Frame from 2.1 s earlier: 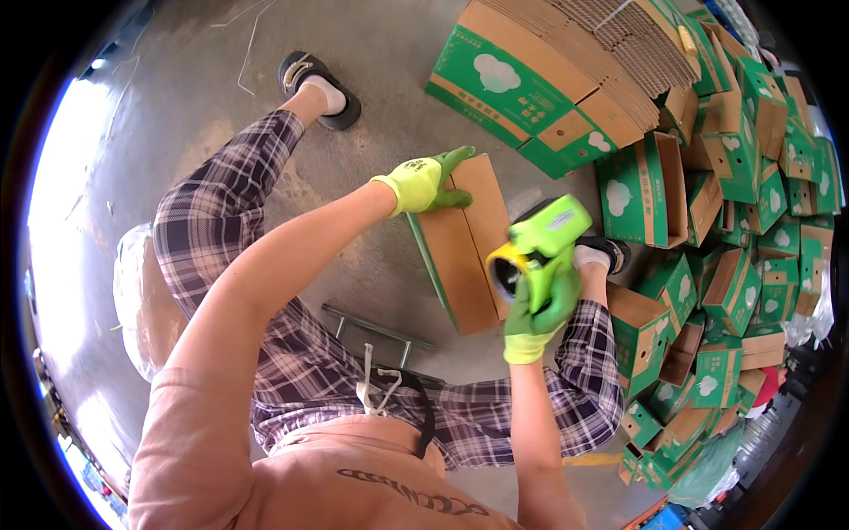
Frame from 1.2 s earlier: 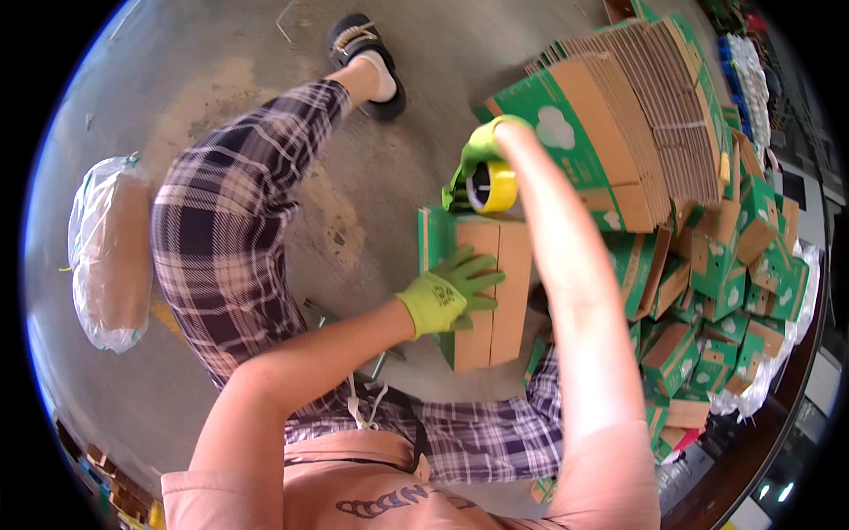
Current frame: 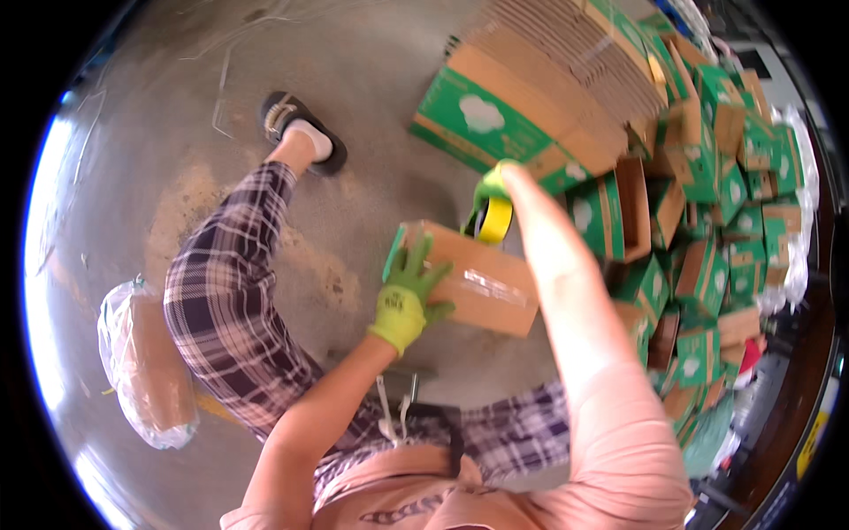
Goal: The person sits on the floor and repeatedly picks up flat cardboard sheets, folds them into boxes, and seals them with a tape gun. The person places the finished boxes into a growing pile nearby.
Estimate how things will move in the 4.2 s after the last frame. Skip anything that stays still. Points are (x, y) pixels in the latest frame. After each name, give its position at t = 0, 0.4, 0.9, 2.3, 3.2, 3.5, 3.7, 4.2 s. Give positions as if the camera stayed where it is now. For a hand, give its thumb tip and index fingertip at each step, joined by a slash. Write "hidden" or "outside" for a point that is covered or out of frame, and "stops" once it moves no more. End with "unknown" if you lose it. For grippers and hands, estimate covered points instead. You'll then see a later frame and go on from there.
green tape gun with yellow tape roll: (488, 217) (453, 372) (478, 324) (585, 318) (532, 328) (447, 277) (509, 292) (508, 299)
green and brown cardboard box: (467, 280) (457, 258) (518, 269) (654, 283) stops
green and brown cardboard box: (511, 119) (511, 119) (511, 119) (489, 256) (443, 306) (458, 299) (442, 288) (443, 290)
left hand: (447, 308)/(449, 268) (433, 286)/(430, 246) (516, 267)/(540, 225) (459, 247)/(481, 234) (403, 300)/(392, 289) (406, 326)/(403, 307) (405, 322)/(402, 303) (435, 267)/(426, 214)
right hand: (485, 206)/(493, 210) (454, 375)/(464, 349) (500, 307)/(506, 300) (574, 310)/(572, 298) (514, 323)/(517, 312) (450, 293)/(451, 277) (507, 301)/(488, 284) (491, 304)/(505, 285)

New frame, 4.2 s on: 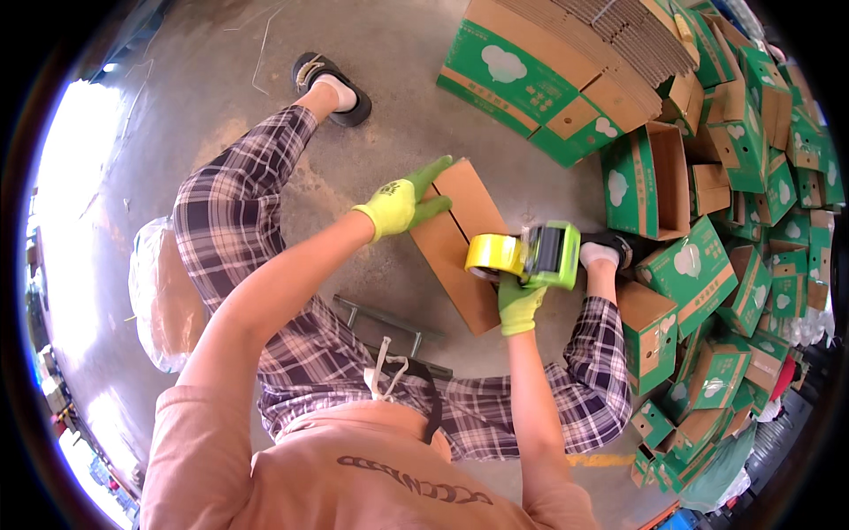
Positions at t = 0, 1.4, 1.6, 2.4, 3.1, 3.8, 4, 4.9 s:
green tape gun with yellow tape roll: (523, 256) (520, 331) (529, 299) (517, 196) (467, 293) (659, 377) (637, 324) (567, 273)
green and brown cardboard box: (460, 245) (480, 243) (482, 224) (488, 232) (507, 237) hidden hidden hidden
green and brown cardboard box: (541, 82) (541, 82) (541, 82) (541, 82) (541, 82) (541, 82) (534, 85) (453, 211)
left hand: (444, 210)/(440, 159) (456, 269)/(455, 234) (459, 264)/(453, 233) (457, 268)/(465, 218) (500, 239)/(533, 212) (536, 135)/(558, 97) (534, 73)/(549, 45) (384, 163)/(361, 148)
right hand: (503, 259)/(521, 242) (529, 353)/(526, 323) (517, 304)/(519, 296) (508, 190)/(517, 181) (484, 271)/(496, 260) (657, 379)/(667, 348) (633, 344)/(628, 305) (544, 271)/(539, 263)

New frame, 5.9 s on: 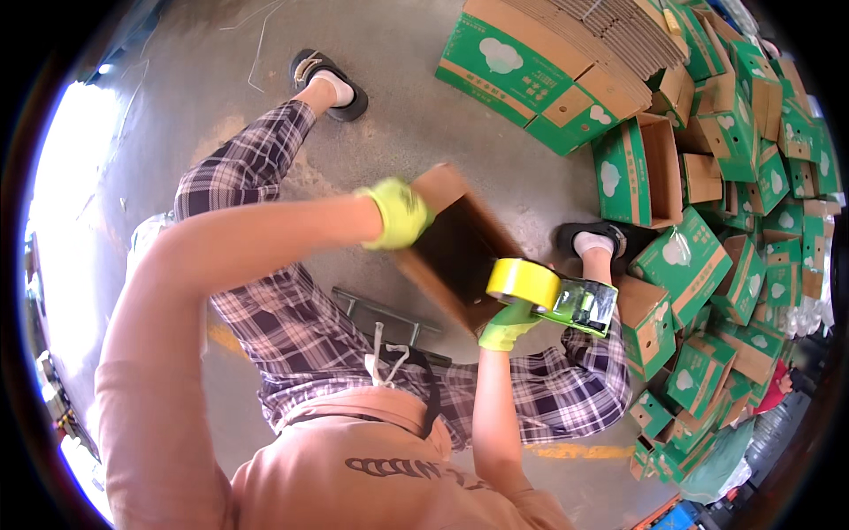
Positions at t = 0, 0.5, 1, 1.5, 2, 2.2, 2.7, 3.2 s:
green tape gun with yellow tape roll: (549, 294) (465, 221) (519, 248) (501, 231) (443, 124) (432, 151) (556, 193) (514, 242)
green and brown cardboard box: (458, 249) (468, 240) (453, 234) (463, 228) (456, 226) (467, 229) (465, 224) (461, 224)
left hand: (403, 223)/(408, 214) (399, 243)/(400, 229) (436, 221)/(410, 153) (460, 183)/(458, 145) (453, 261)/(473, 235) (466, 269)/(488, 242) (456, 259)/(480, 233) (448, 255)/(470, 230)
right hand: (523, 281)/(537, 270) (463, 237)/(464, 226) (519, 232)/(523, 222) (508, 259)/(521, 236) (449, 153)/(451, 126) (427, 140)/(433, 139) (539, 236)/(546, 185) (524, 275)/(577, 244)

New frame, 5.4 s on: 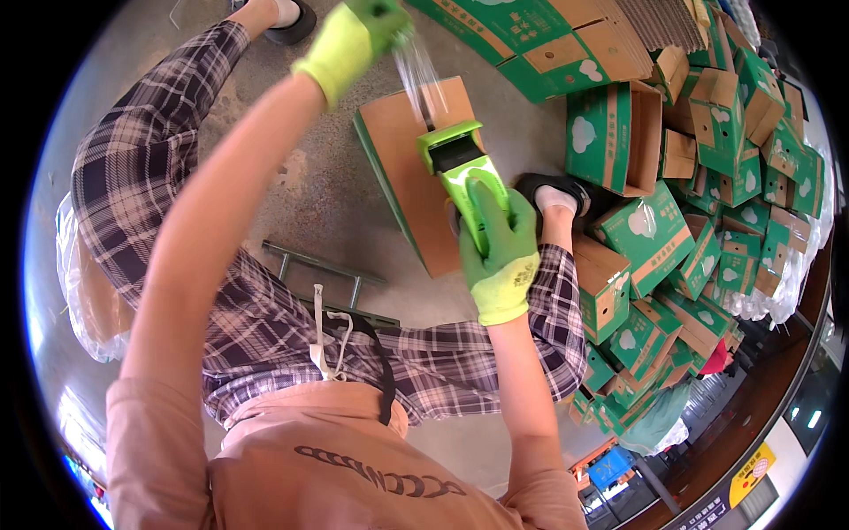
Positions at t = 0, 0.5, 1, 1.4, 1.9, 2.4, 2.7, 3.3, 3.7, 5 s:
green tape gun with yellow tape roll: (466, 176) (446, 154) (463, 241) (442, 75) (428, 189) (445, 244) (751, 324) (677, 369) (650, 348) (502, 240)
green and brown cardboard box: (424, 179) (422, 186) (446, 164) (428, 181) (399, 168) (526, 209) (730, 392) (730, 392) (730, 392) hidden
green and brown cardboard box: (537, 40) (537, 40) (537, 40) (537, 40) (537, 40) (537, 40) (537, 40) (537, 40) (507, 21) (399, 142)
left hand: (406, 26)/(400, 27) (408, 96)/(417, 76) (404, 83)/(405, 67) (376, 212)/(378, 176) (370, 193)/(369, 156) (496, 218)/(563, 182) (692, 331)/(757, 304) (511, 37)/(540, 4) (472, 13)/outside (346, 68)/(320, 52)
right hand: (470, 225)/(477, 184) (457, 199)/(456, 153) (463, 245)/(468, 235) (447, 65)/(450, 61) (428, 209)/(441, 169) (476, 212)/(498, 196) (743, 318)/(738, 310) (667, 368)/(688, 338) (650, 346)/(664, 308) (484, 222)/(496, 204)

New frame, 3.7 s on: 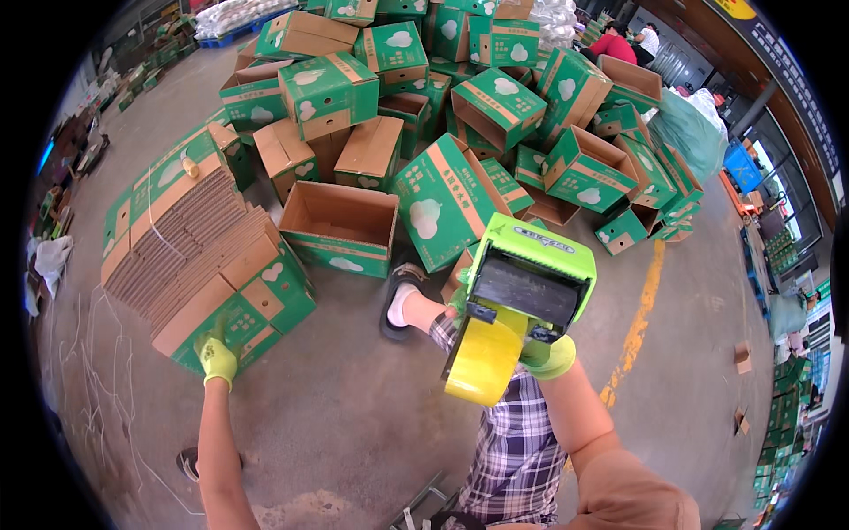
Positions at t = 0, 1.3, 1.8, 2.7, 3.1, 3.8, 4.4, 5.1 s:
green tape gun with yellow tape roll: (515, 305) (385, 420) (345, 476) (331, 408) (354, 417) (257, 435) (387, 370) (225, 432)
green and brown cardboard box: (239, 311) (302, 459) (344, 459) (336, 438) (335, 440) (351, 430) (319, 439) (309, 456)
left hand: (229, 345)/(213, 313) (243, 478)/(233, 483) (318, 493)/(315, 487) (294, 441)/(260, 421) (358, 465)/(338, 444) (371, 460)/(344, 437) (362, 483)/(334, 472) (325, 484)/(300, 466)
right hand: (497, 325)/(472, 262) (361, 437)/(359, 410) (348, 469)/(339, 457) (347, 424)/(336, 395) (376, 434)/(362, 414) (247, 441)/(249, 426) (390, 377)/(380, 372) (222, 422)/(208, 411)

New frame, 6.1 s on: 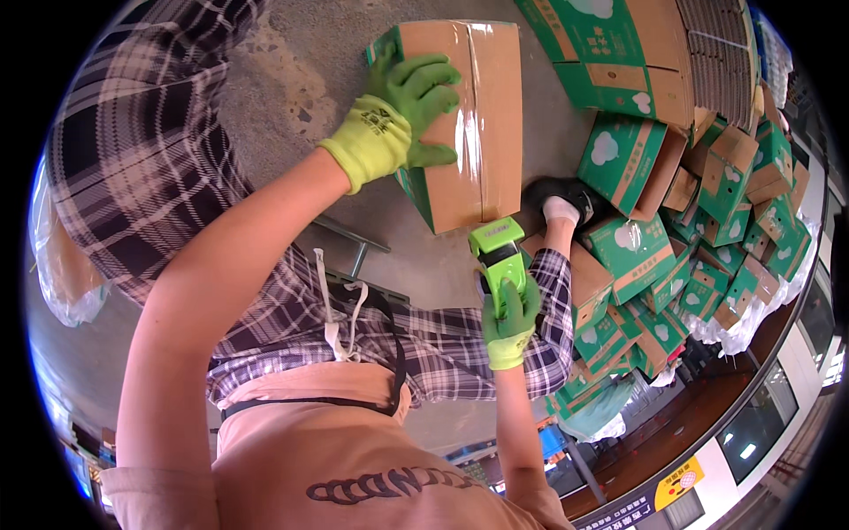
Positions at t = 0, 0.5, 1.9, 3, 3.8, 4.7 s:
green tape gun with yellow tape roll: (500, 258) (479, 262) (613, 100) (461, 209) hidden (374, 188)
green and brown cardboard box: (458, 123) (456, 131) (502, 163) (481, 157) (652, 391) (608, 225)
left hand: (441, 153)/(443, 105) (467, 183)/(515, 156) (424, 178)/(441, 122) (433, 226)/(461, 205) (650, 384)/(706, 302) (641, 220)/(642, 198)
right hand: (492, 297)/(506, 278) (458, 285)/(486, 273) (629, 120)/(639, 108) (451, 205)/(460, 193) (479, 271)/(484, 255) (369, 194)/(357, 190)

